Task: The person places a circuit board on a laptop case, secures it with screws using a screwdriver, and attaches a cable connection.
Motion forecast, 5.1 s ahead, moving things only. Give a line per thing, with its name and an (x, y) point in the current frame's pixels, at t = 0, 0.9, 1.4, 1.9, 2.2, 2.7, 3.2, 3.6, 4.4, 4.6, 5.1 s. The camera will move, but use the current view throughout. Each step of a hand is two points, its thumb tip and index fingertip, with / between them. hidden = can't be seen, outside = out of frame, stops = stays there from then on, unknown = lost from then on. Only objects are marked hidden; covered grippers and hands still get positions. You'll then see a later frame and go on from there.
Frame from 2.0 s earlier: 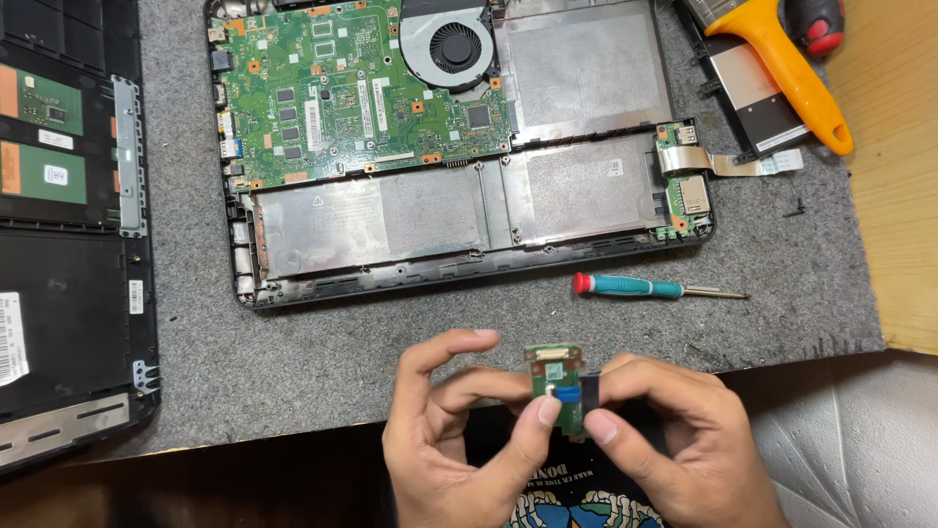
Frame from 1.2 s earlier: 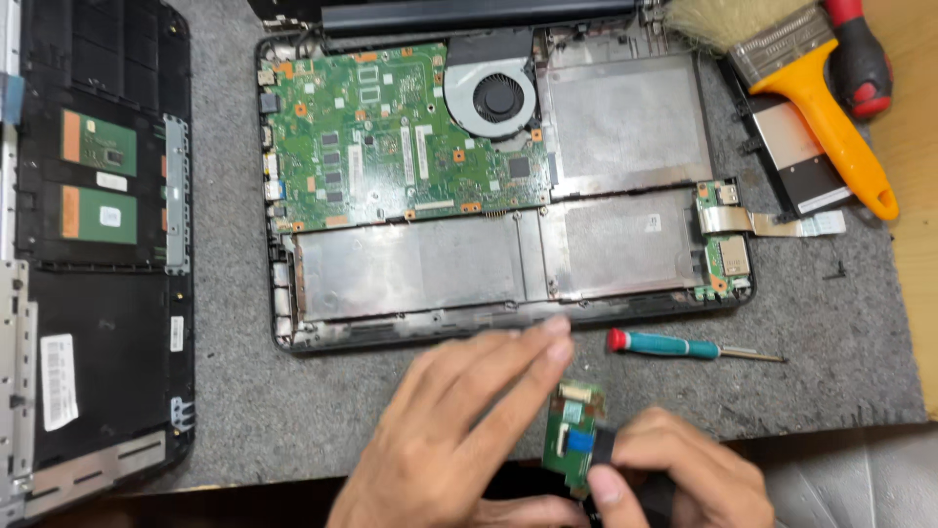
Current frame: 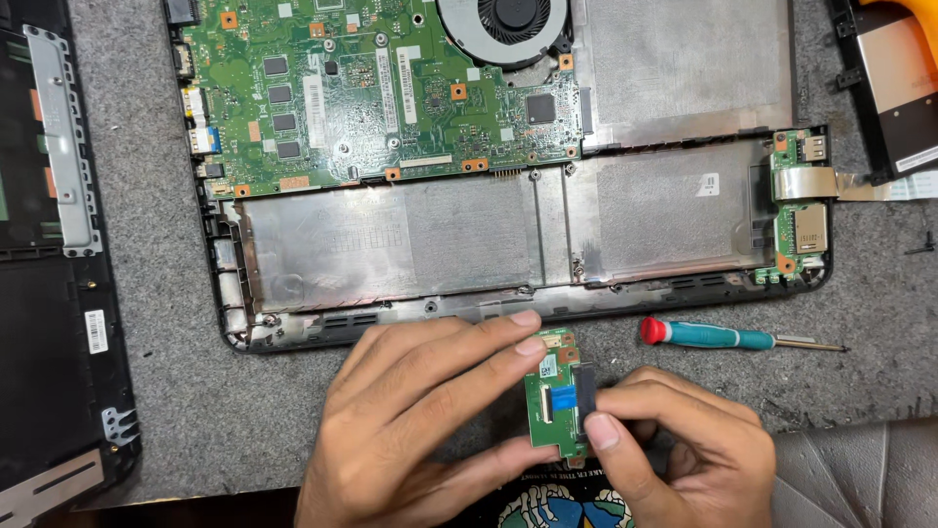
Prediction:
small green circuit board: (558, 397) (544, 232) (525, 238) (525, 243) (522, 236) (522, 231) (542, 233) (551, 236) (549, 229) (535, 233) (542, 243)
left hand: (557, 444)/(528, 352) (538, 292)/(537, 186) (518, 283)/(542, 221) (520, 279)/(510, 224) (508, 273)/(476, 213) (530, 289)/(490, 213) (549, 284)/(521, 209) (551, 288)/(530, 217) (536, 272)/(522, 230) (531, 270)/(526, 219) (530, 267)/(529, 240)
right hand: (592, 417)/(581, 415) (637, 396)/(636, 373) (629, 391)/(622, 373) (691, 408)/(673, 387) (616, 289)/(603, 229) (558, 276)/(555, 194) (566, 275)/(568, 200) (578, 278)/(573, 204) (582, 264)/(570, 186) (585, 264)/(561, 198) (569, 277)/(560, 202)

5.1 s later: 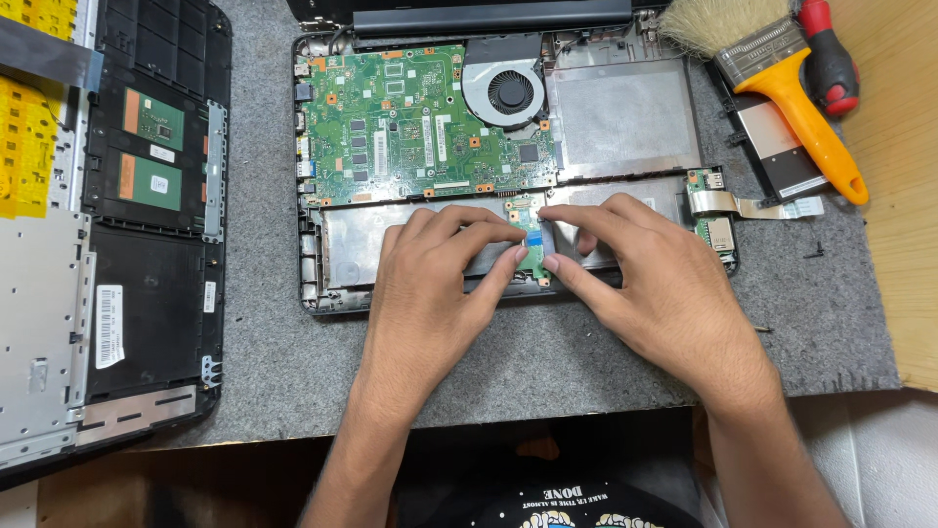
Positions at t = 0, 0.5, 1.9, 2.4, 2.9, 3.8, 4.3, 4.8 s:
left hand: (522, 253)/(522, 237) (530, 262)/(517, 210) (515, 251)/(512, 212) (516, 253)/(518, 218) (515, 254)/(518, 213) (530, 267)/(525, 221) stops
right hand: (549, 261)/(542, 214) (548, 256)/(541, 209) (540, 259)/(538, 209) (541, 260)/(539, 210) (540, 260)/(538, 207) (556, 272)/(536, 208) (566, 264)/(534, 216) (653, 291)/(636, 263)

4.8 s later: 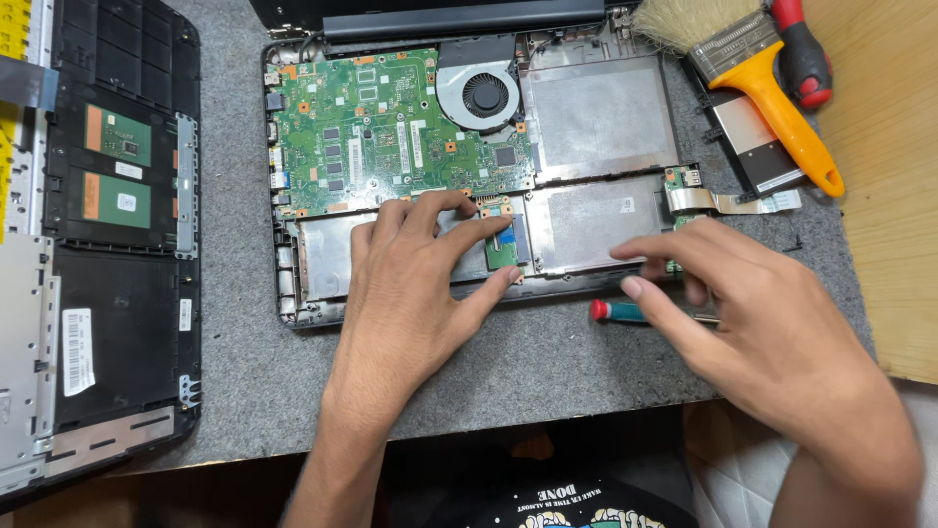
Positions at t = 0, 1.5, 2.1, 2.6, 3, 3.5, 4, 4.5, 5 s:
teal screwdriver with red cap: (645, 312) (738, 207) (548, 137) (539, 139) (534, 141) (533, 145) (530, 151) (525, 149) (535, 148)
right hand: (631, 291)/(614, 263) (762, 191)/(794, 158) (569, 129)/(602, 93) (556, 133)/(587, 99) (550, 138)/(575, 103) (544, 149)/(579, 108) (521, 142)/(554, 125) (475, 143)/(513, 150) (486, 136)/(521, 148)

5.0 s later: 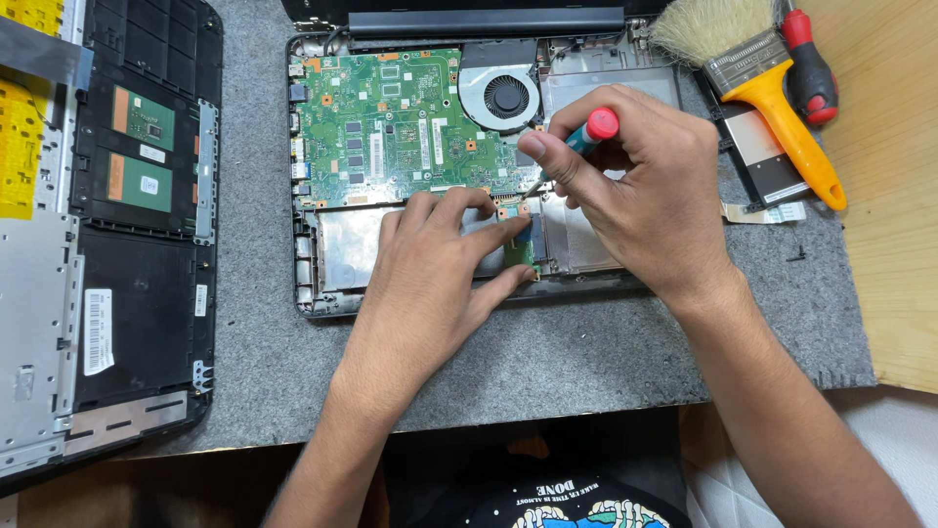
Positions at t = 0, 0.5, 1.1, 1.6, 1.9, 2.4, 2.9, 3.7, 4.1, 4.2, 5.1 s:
teal screwdriver with red cap: (569, 150) (570, 150) (565, 157) (569, 147) (575, 152) (538, 155) (563, 154) (559, 158) (578, 151) (569, 144) (557, 148)
left hand: (527, 277)/(523, 220) (526, 277)/(524, 219) (526, 276)/(524, 220) (523, 274)/(525, 224) (532, 260)/(510, 210) (537, 187)/(531, 182) (561, 180)/(549, 168) (540, 177)/(550, 164) (555, 185)/(552, 161) (553, 171)/(551, 158) (560, 170)/(561, 155)
right hand: (520, 136)/(553, 150) (518, 136)/(554, 154) (497, 160)/(571, 164) (511, 134)/(576, 155) (497, 149)/(613, 153) (520, 176)/(526, 124) (552, 169)/(574, 114) (517, 172)/(547, 136) (520, 151)/(607, 149) (526, 165)/(571, 110) (551, 155)/(558, 106)

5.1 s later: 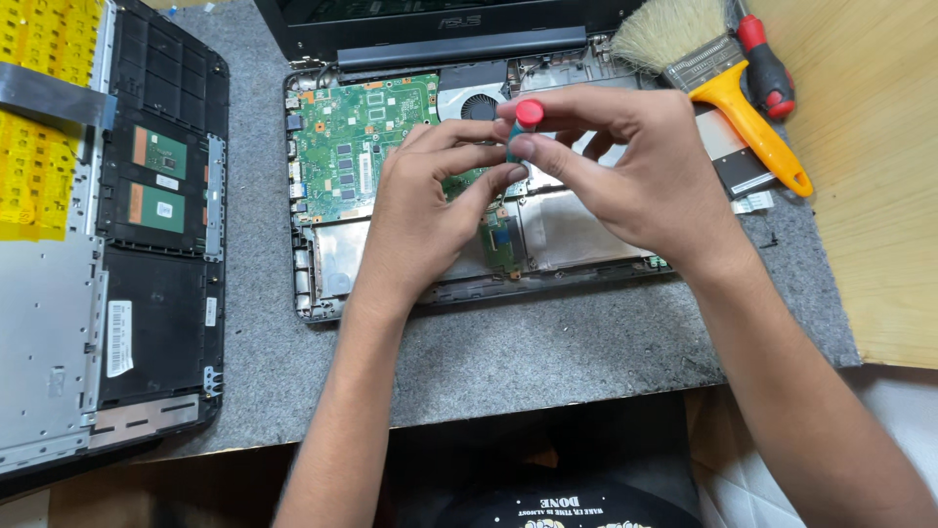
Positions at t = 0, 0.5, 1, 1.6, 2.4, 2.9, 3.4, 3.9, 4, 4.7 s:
teal screwdriver with red cap: (516, 148) (512, 136) (499, 137) (505, 146) (509, 153) (504, 147) (519, 135) (623, 157) stops
left hand: (523, 168)/(525, 156) (513, 169)/(516, 150) (507, 164)/(509, 157) (509, 173)/(509, 159) (505, 181)/(514, 162) (511, 179)/(518, 166) (517, 177)/(518, 161) (513, 253)/(480, 212) (509, 254)/(483, 214) (530, 276)/(535, 244)
right hand: (507, 153)/(510, 110) (477, 152)/(509, 120) (492, 143)/(493, 92) (471, 154)/(515, 132) (484, 181)/(492, 115) (498, 156)/(486, 105) (491, 141)/(512, 117) (645, 104)/(652, 95) (633, 116)/(640, 103) (642, 112)/(645, 107)

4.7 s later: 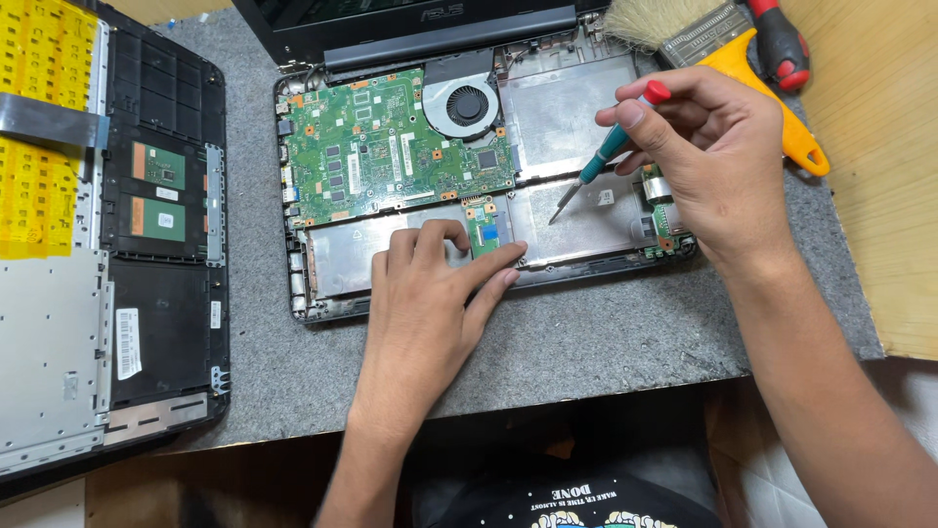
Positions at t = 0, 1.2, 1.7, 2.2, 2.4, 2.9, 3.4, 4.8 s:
teal screwdriver with red cap: (601, 157) (389, 277) (384, 284) (406, 288) (411, 287) (428, 256) (445, 236) (461, 251)
flat silver ribbon cable: (658, 188) (702, 192) (722, 168) (542, 219) (543, 221) (517, 225) stops
left hand: (512, 277)/(519, 243) (413, 288)/(423, 297) (405, 294)/(418, 296) (422, 296)/(434, 291) (426, 296)/(438, 291) (450, 266)/(444, 264) (500, 265)/(457, 229) (497, 266)/(473, 232)
right hand: (617, 102)/(623, 96) (714, 207)/(702, 172) (701, 193)/(720, 146) (515, 244)/(503, 209) (512, 245)/(502, 217) (510, 246)/(499, 219) (521, 237)/(514, 209) (507, 241)/(502, 230)

